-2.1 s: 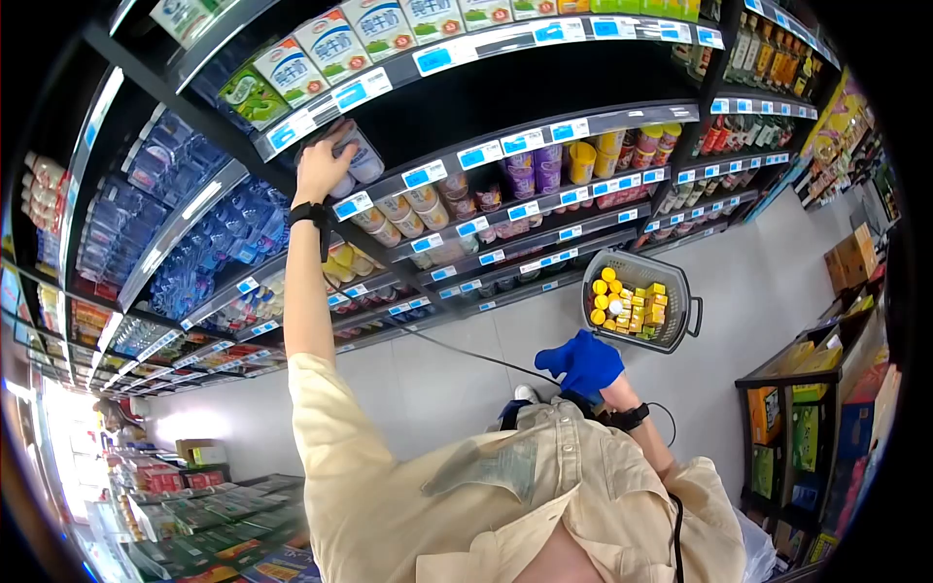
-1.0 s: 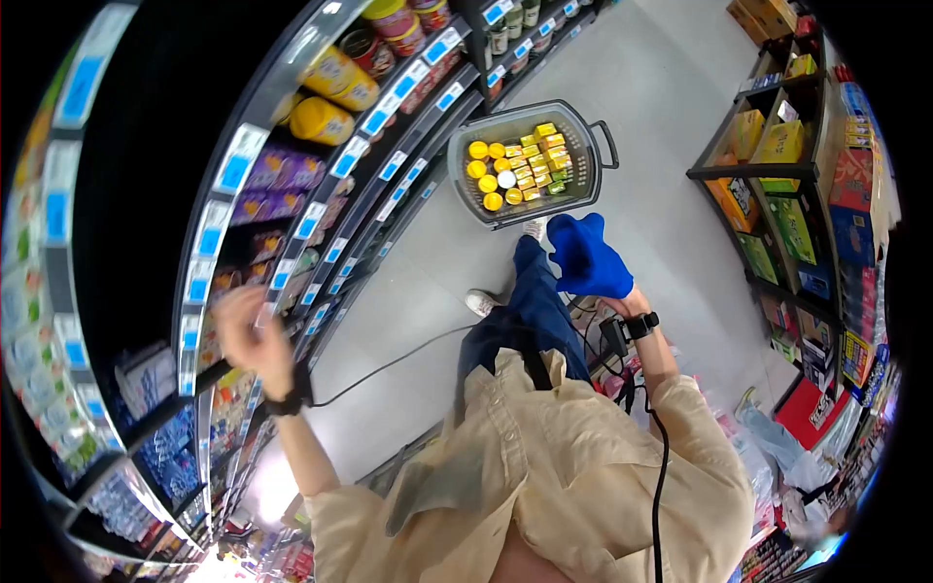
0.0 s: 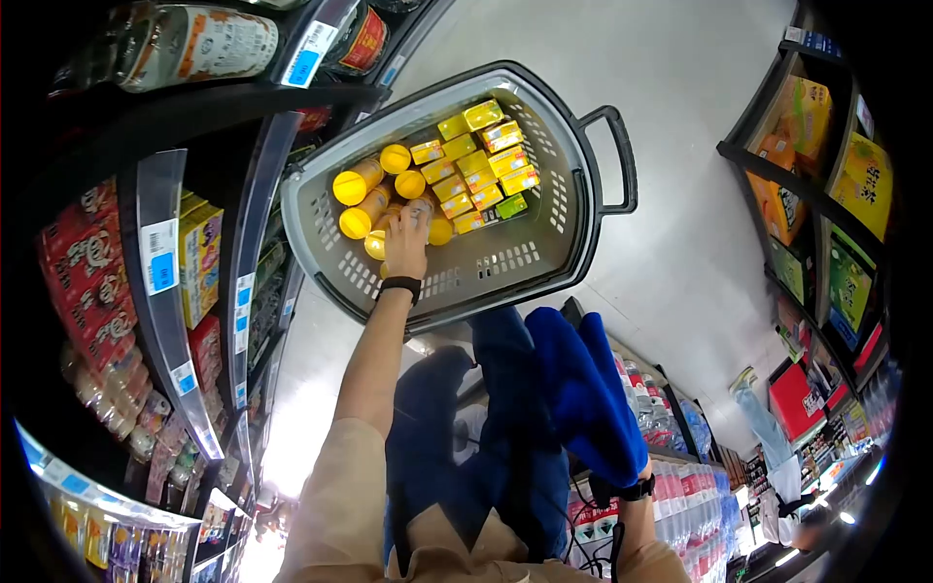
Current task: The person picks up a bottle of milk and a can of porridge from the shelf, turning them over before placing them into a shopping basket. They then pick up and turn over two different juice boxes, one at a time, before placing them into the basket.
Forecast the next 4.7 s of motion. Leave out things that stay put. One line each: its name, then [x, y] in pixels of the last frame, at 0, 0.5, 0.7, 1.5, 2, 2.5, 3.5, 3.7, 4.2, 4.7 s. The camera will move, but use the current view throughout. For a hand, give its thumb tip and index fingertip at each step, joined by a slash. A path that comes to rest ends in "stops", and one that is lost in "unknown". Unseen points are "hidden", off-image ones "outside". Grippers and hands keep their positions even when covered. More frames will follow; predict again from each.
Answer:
blue cloth: [588, 394] [574, 479] outside outside outside outside outside outside outside outside
white milk drink can: [417, 216] [397, 367] outside outside outside outside outside outside outside outside
left hand: [420, 249]/[421, 214] [401, 380]/[379, 342] outside/[263, 556] outside outside outside outside outside outside outside
right hand: [590, 435]/[620, 388] [570, 503]/[606, 446] outside/[572, 562] outside outside outside outside outside outside outside

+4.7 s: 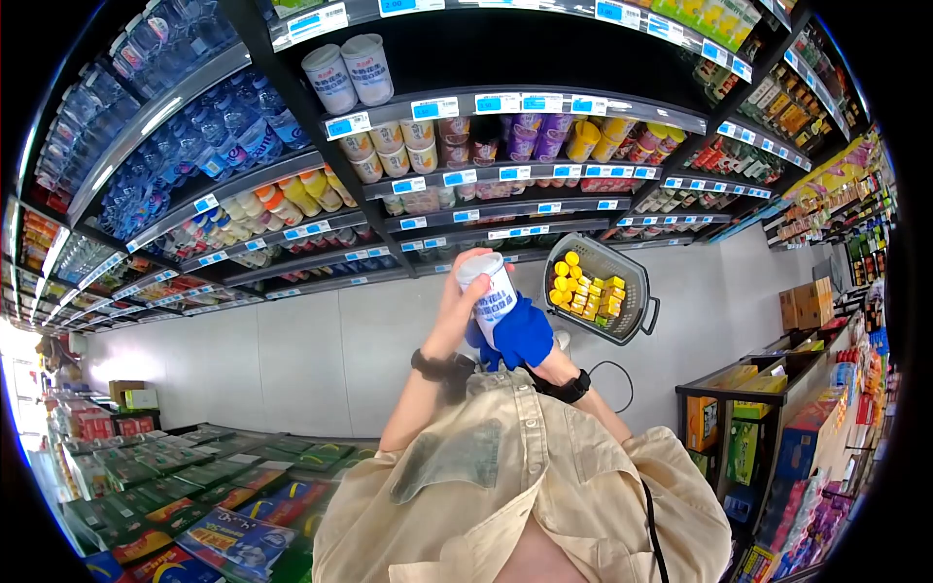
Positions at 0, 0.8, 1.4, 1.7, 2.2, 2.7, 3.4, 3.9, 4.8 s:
blue cloth: [520, 334] [525, 325] [525, 322] [550, 317] [562, 323] [577, 319] [574, 328] [579, 316] [574, 314]
white milk drink can: [488, 293] [480, 298] [495, 283] [493, 302] [538, 327] [551, 310] [547, 324] [553, 312] [540, 314]
left hand: [485, 275]/[491, 252] [459, 284]/[483, 274] [479, 292]/[476, 271] [471, 297]/[480, 274] [539, 342]/[520, 291] [543, 352]/[524, 303] [522, 342]/[539, 341] [546, 355]/[526, 306] [537, 340]/[535, 324]
right hand: [509, 315]/[506, 310] [518, 316]/[524, 305] [513, 312]/[513, 305] [528, 310]/[526, 310] [540, 324]/[547, 295] [563, 298]/[560, 282] [549, 323]/[551, 305] [572, 298]/[567, 279] [564, 295]/[553, 282]

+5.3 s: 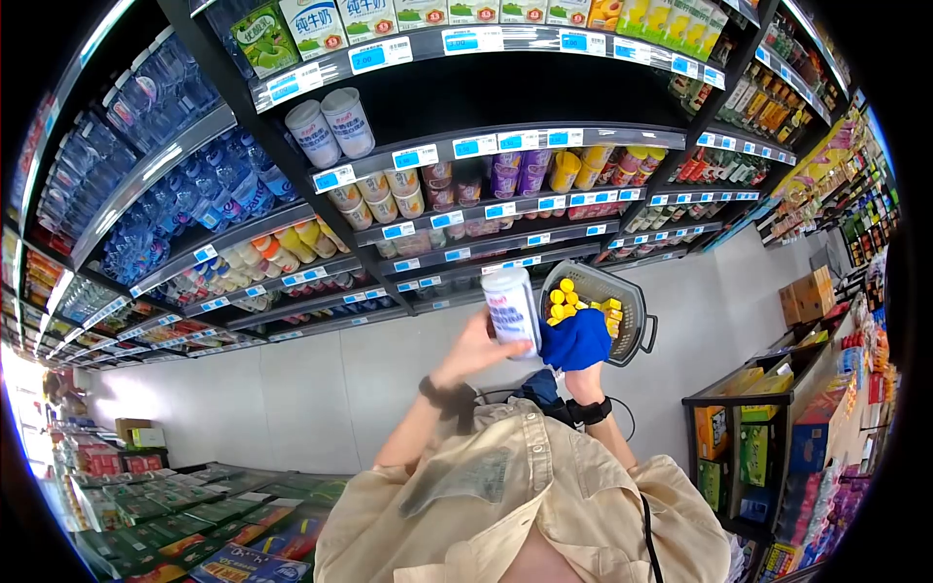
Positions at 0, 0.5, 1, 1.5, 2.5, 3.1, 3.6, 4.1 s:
blue cloth: [576, 340] [572, 352] [572, 349] [593, 357] [569, 349] [578, 354] [574, 348] [582, 340]
white milk drink can: [512, 310] [450, 219] [428, 158] [409, 97] [415, 105] stops
white milk drink can: [348, 122] [348, 122] [348, 122] [348, 122] [352, 123] [380, 119] stops
white milk drink can: [313, 134] [313, 134] [313, 134] [313, 134] [313, 134] [313, 134] [326, 122] [333, 100]
left hand: [527, 347]/[519, 310] [475, 246]/[455, 222] [455, 193]/[423, 160] [432, 123]/[404, 104] [350, 123]/[358, 94] [347, 113]/[344, 91] [318, 122]/[323, 92] [333, 110]/[349, 84]
right hand: [572, 324]/[572, 322] [581, 334]/[581, 338] [583, 332]/[583, 335] [605, 340]/[606, 346] [578, 332]/[578, 335] [590, 337]/[588, 344] [583, 330]/[583, 332] [575, 326]/[578, 331]

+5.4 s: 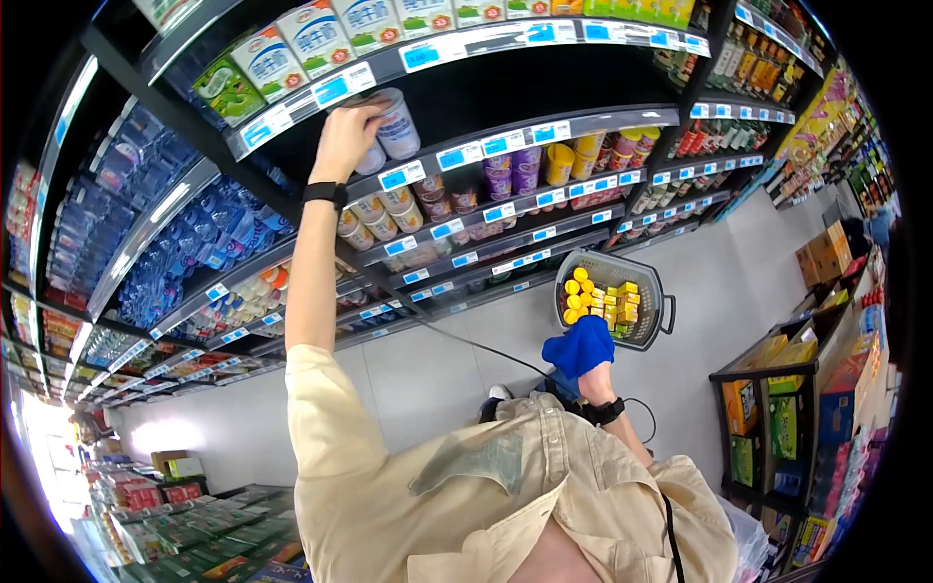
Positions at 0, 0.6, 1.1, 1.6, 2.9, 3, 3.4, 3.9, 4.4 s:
blue cloth: [579, 347] [611, 337] [669, 325] [656, 358] [644, 379] [648, 364] [645, 318] [514, 344] [494, 387]
red and yellow porridge can: [571, 287] [571, 287] [571, 287] [571, 287] [587, 274] [597, 269] [606, 251] [521, 311] [459, 363]
left hand: [382, 119]/[385, 105] [391, 121]/[394, 102] [553, 226]/[557, 220] [575, 293]/[581, 283] [592, 278]/[580, 266] [596, 267]/[586, 259] [599, 226]/[595, 239] [505, 273]/[508, 287] [467, 348]/[454, 329]
right hand: [578, 330]/[581, 338] [614, 328]/[604, 322] [664, 329]/[667, 309] [662, 366]/[659, 363] [657, 384]/[652, 385] [662, 369]/[657, 369] [642, 306]/[633, 298] [557, 309]/[543, 299] [481, 381]/[480, 362]

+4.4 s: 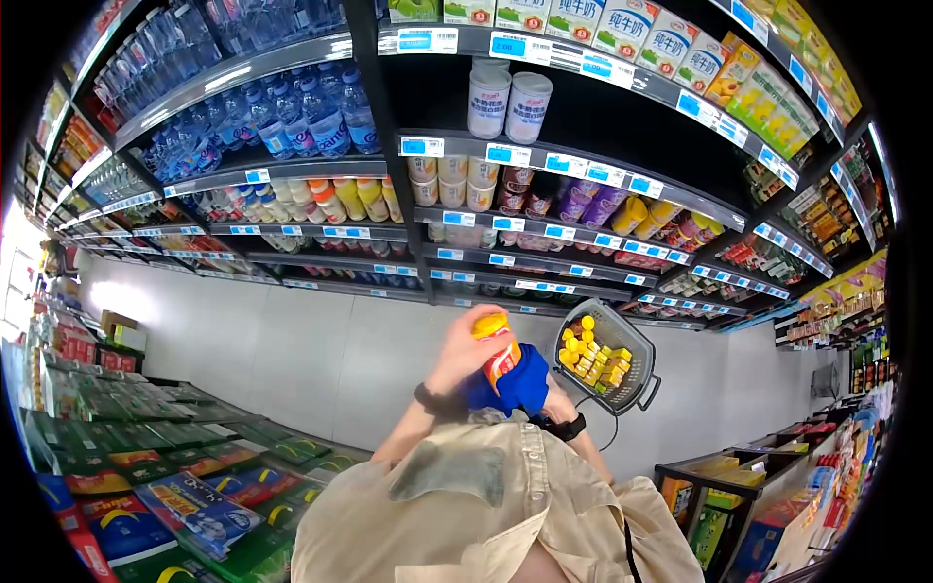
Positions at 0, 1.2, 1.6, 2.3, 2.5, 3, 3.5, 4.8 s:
blue cloth: [513, 385] [534, 387] [532, 380] [539, 380] [542, 384] [534, 383] [559, 382] [574, 380]
red and yellow porridge can: [497, 348] [522, 362] [531, 350] [531, 344] [540, 354] [521, 343] [549, 358] [576, 356]
left hand: [511, 337]/[504, 315] [533, 369]/[535, 328] [538, 355]/[545, 322] [541, 355]/[548, 322] [548, 368]/[557, 330] [533, 351]/[525, 317] [562, 366]/[552, 332] [550, 390]/[552, 353]
right hand: [505, 375]/[508, 356] [524, 386]/[515, 369] [508, 376]/[518, 376] [528, 365]/[523, 359] [517, 371]/[513, 357] [506, 380]/[511, 354] [518, 379]/[535, 351] [589, 367]/[588, 343]

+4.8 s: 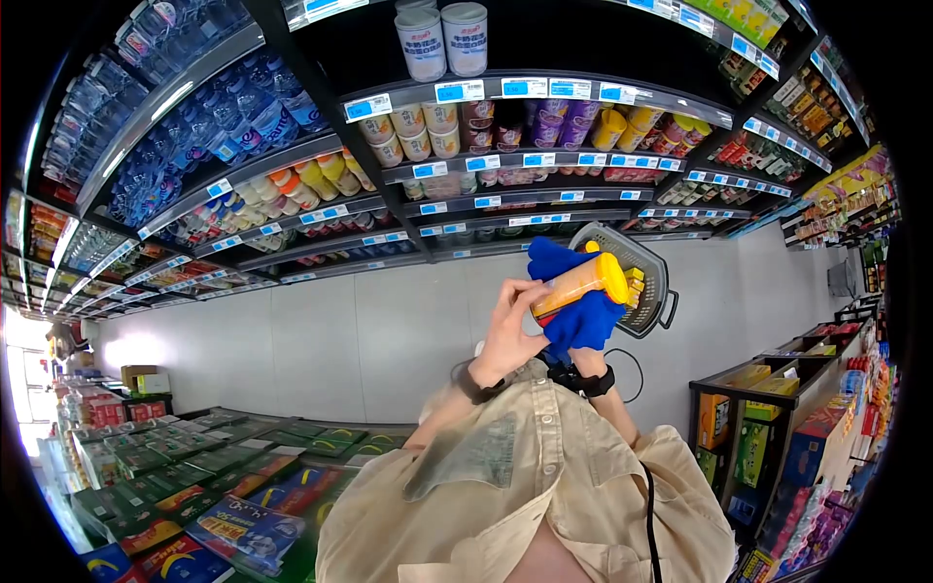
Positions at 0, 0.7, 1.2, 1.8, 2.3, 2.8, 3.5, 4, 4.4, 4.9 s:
blue cloth: [580, 313] [570, 316] [577, 325] [574, 326] [582, 327] [574, 325] [566, 336] [565, 337] [581, 343] [580, 339]
red and yellow porridge can: [577, 287] [581, 279] [558, 278] [547, 279] [536, 277] [513, 281] [511, 291] [509, 298] [535, 304] [527, 296]
left hand: [558, 328]/[550, 288] [541, 312]/[550, 294] [536, 311]/[535, 273] [534, 316]/[521, 279] [511, 300]/[518, 265] [495, 293]/[520, 274] [495, 305]/[507, 284] [492, 316]/[502, 292] [529, 323]/[524, 291] [515, 314]/[526, 292]
right hand: [594, 296]/[588, 270] [564, 310]/[563, 305] [530, 319]/[574, 263] [527, 333]/[548, 286] [531, 313]/[557, 273] [529, 323]/[543, 295] [528, 328]/[542, 291] [528, 334]/[538, 312] [528, 344]/[545, 311] [530, 338]/[546, 306]

